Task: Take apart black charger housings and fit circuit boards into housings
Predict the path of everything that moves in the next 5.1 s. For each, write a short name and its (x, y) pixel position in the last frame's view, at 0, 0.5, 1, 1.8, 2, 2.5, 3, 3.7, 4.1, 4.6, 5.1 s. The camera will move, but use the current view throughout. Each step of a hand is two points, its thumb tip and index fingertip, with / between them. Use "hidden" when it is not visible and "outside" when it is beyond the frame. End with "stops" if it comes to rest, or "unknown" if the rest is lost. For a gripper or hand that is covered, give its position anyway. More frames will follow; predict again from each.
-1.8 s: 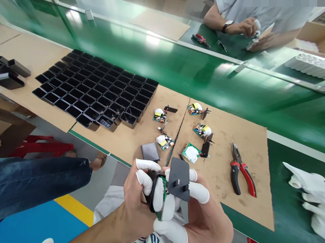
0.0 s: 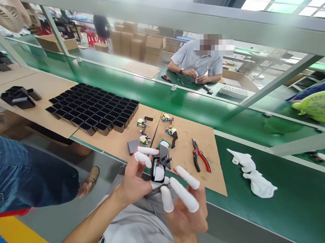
black charger housing: (158, 171) (159, 164) (159, 159) (165, 155) (167, 154) (196, 165) (197, 167) (157, 168) (141, 159) (146, 153) (148, 156)
circuit board with black plug cap: (159, 171) (161, 164) (160, 160) (166, 155) (170, 153) (188, 147) (189, 148) (157, 149) (139, 144) stops
black tweezers: hidden hidden hidden hidden hidden (182, 146) (182, 146) (182, 146) (166, 150) (170, 145) (168, 145)
left hand: (166, 177)/(149, 169) (163, 168)/(149, 164) (166, 166)/(149, 157) (168, 159)/(156, 154) (168, 160)/(163, 156) (190, 172)/(176, 153) (199, 173)/(191, 156) (159, 173)/(150, 164) (148, 164)/(132, 161) (152, 160)/(132, 159) (154, 165)/(135, 162)
right hand: (163, 182)/(174, 178) (156, 180)/(155, 173) (158, 170)/(172, 158) (160, 169)/(159, 159) (164, 166)/(166, 157) (200, 164)/(188, 159) (194, 170)/(185, 163) (175, 168)/(173, 168) (165, 158)/(163, 161) (174, 158)/(170, 154) (174, 163)/(173, 172)

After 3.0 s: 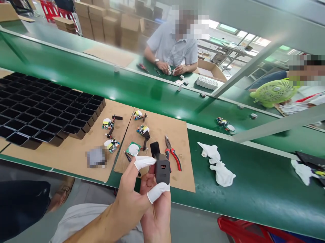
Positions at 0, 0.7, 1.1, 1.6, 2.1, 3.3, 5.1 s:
black charger housing: (162, 171) (113, 183) (94, 174) (100, 166) (104, 169) (107, 172) (131, 176)
circuit board with black plug cap: (155, 150) (116, 158) (93, 153) (97, 148) (95, 151) (100, 158) (134, 175)
black tweezers: (131, 162) (131, 162) (124, 159) (124, 155) (106, 168) (124, 175) (155, 157)
left hand: (161, 182)/(154, 162) (111, 193)/(109, 176) (98, 183)/(83, 177) (103, 177)/(82, 176) (109, 180)/(83, 181) (112, 175)/(92, 191) (134, 178)/(130, 161)
right hand: (161, 172)/(152, 166) (139, 176)/(138, 174) (132, 162)/(132, 164) (139, 163)/(135, 158) (131, 177)/(128, 189) (118, 175)/(112, 170) (173, 129)/(173, 131)

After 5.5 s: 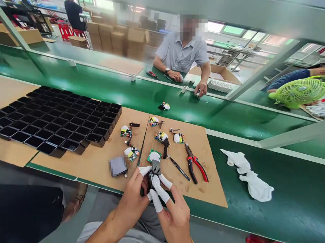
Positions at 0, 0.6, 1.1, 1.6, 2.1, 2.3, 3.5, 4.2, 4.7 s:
black charger housing: (154, 182) (152, 183) (163, 189) (151, 190) (158, 199) (154, 187) (158, 180) (162, 177) (160, 175)
circuit board with black plug cap: (156, 177) (158, 174) (155, 165) (164, 187) (159, 200) (159, 186) (160, 177) (165, 174) (164, 172)
left hand: (145, 191)/(149, 184) (153, 191)/(149, 175) (161, 207)/(150, 180) (149, 199)/(147, 180) (156, 214)/(159, 188) (154, 195)/(154, 178) (151, 189)/(152, 188) (153, 192)/(150, 174) (156, 192)/(161, 178)
right hand: (159, 196)/(152, 183) (160, 185)/(160, 175) (163, 194)/(159, 186) (160, 199)/(165, 191) (162, 196)/(160, 178) (160, 186)/(161, 175) (163, 189)/(159, 191) (166, 186)/(161, 182) (164, 182)/(161, 179)

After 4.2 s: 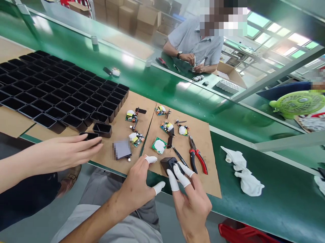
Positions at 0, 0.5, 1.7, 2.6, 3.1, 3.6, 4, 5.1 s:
black charger housing: (169, 165) (167, 161) (170, 164) (187, 178) (197, 172) (185, 168) (185, 161) (172, 78)
circuit board with black plug cap: (173, 163) (171, 160) (174, 165) (188, 172) (198, 178) hidden hidden hidden
left hand: (156, 178)/(157, 161) (160, 178)/(168, 166) (154, 172)/(157, 157) (150, 171)/(154, 156) (150, 171)/(154, 157) (173, 189)/(168, 156) (176, 176)/(175, 146) unknown
right hand: (172, 174)/(168, 169) (170, 170)/(168, 167) (171, 173)/(169, 167) (184, 181)/(175, 172) (182, 179)/(196, 175) (185, 171)/(172, 167) (176, 165)/(164, 163) (174, 69)/(173, 69)

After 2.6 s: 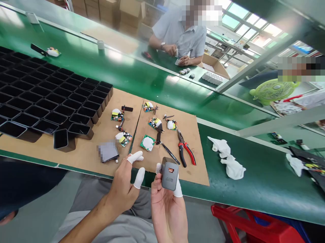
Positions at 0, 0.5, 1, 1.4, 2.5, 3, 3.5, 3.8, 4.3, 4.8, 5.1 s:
black charger housing: (170, 175) (175, 170) (167, 165) (167, 158) (155, 72) (83, 49) stops
circuit board with black plug cap: (176, 167) (185, 171) hidden hidden hidden hidden hidden hidden hidden hidden hidden
circuit board with black plug cap: (148, 142) (148, 142) (148, 142) (148, 142) (148, 142) (148, 142) (154, 143) (140, 156) (157, 147) (153, 154) (151, 158)
black charger housing: (63, 140) (63, 140) (63, 140) (63, 140) (63, 140) (63, 140) (63, 140) (63, 140) (63, 140) (91, 158) (112, 161)
left hand: (139, 169)/(142, 154) (139, 169)/(142, 155) (162, 185)/(154, 153) (163, 173)/(159, 143) unknown
right hand: (172, 176)/(164, 168) (171, 174)/(182, 169) (172, 166)/(161, 162) (163, 161)/(152, 160) (157, 63)/(157, 63) (144, 94)/(149, 95) (147, 147)/(152, 133) (136, 165)/(142, 146) (155, 149)/(158, 141) unknown

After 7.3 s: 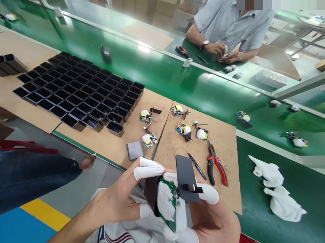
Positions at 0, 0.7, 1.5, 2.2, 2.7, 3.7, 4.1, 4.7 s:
circuit board with black plug cap: (168, 201) (165, 201) (161, 195) (158, 195) (158, 194) (162, 176) (172, 146) (162, 151)
black charger housing: (152, 194) (151, 194) (149, 191) (149, 192) (153, 193) (156, 176) (177, 175) (168, 180)
left hand: (158, 208)/(163, 172) (159, 208)/(163, 172) (158, 208)/(159, 172) (156, 210)/(158, 174) (159, 203)/(161, 174) (159, 183)/(158, 162) (177, 192)/(168, 160) (175, 191)/(166, 170)
right hand: (160, 230)/(181, 188) (157, 227)/(176, 187) (157, 219)/(170, 180) (151, 214)/(164, 178) (150, 199)/(153, 176) (157, 192)/(159, 189) (185, 173)/(171, 164) (194, 169)/(197, 165)

